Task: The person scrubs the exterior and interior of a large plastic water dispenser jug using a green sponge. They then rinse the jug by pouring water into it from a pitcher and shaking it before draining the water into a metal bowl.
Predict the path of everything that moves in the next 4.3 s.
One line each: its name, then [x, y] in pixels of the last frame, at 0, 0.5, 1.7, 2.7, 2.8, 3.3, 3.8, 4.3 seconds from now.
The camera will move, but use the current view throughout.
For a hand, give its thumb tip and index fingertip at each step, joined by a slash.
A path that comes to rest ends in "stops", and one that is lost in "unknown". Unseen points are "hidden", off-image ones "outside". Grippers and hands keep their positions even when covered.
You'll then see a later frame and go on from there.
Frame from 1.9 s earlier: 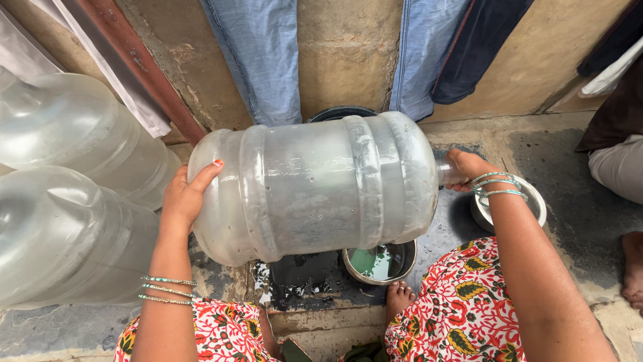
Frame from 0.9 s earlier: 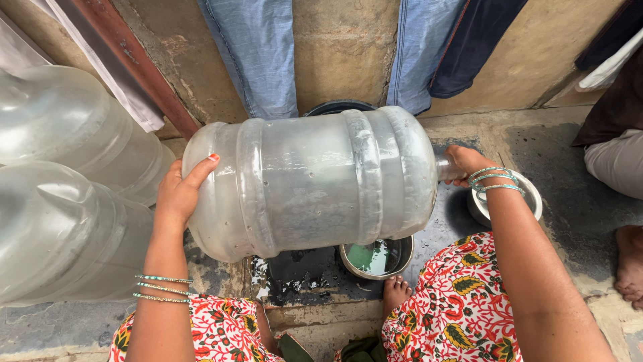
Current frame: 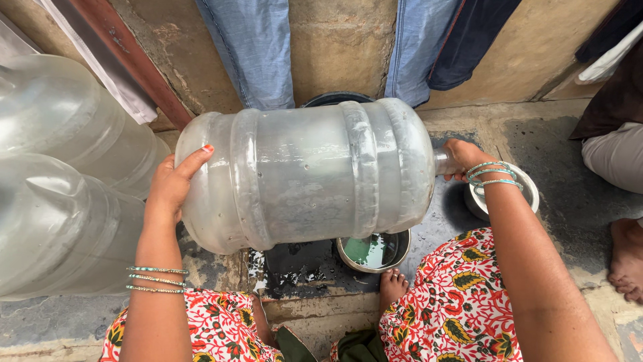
left hand: [207, 152]/[200, 154] [203, 151]/[199, 163] [203, 158]/[201, 164] [203, 159]/[195, 164] stops

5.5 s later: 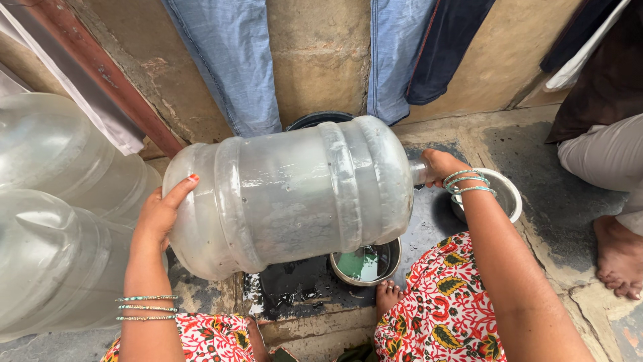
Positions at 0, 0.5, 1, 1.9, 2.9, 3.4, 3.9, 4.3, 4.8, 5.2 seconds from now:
large clear plastic water jug: [290, 196] [291, 195] [291, 194] [289, 197] [287, 200] [286, 201] [300, 198] [307, 196] [313, 196] [312, 194]
left hand: [192, 181]/[182, 188] [192, 180]/[184, 187] [191, 181]/[183, 187] [191, 183]/[181, 189] [193, 184]/[188, 187] [193, 186]/[185, 188] [211, 188]/[205, 187] [215, 188]/[211, 187] [211, 188]/[204, 191] [216, 185]/[201, 191]
right hand: [425, 155]/[424, 176] [426, 152]/[423, 173] [426, 152]/[422, 171] [424, 154]/[423, 173] [426, 154]/[425, 176] [424, 154]/[425, 178] [437, 152]/[436, 173] [438, 152]/[437, 174] [440, 150]/[437, 166] [439, 143]/[437, 167]

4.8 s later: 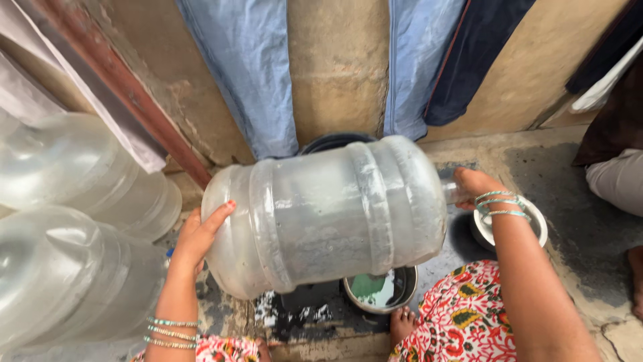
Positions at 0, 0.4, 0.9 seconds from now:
left hand: [228, 206]/[221, 207] [233, 203]/[218, 207] [247, 191]/[226, 191]

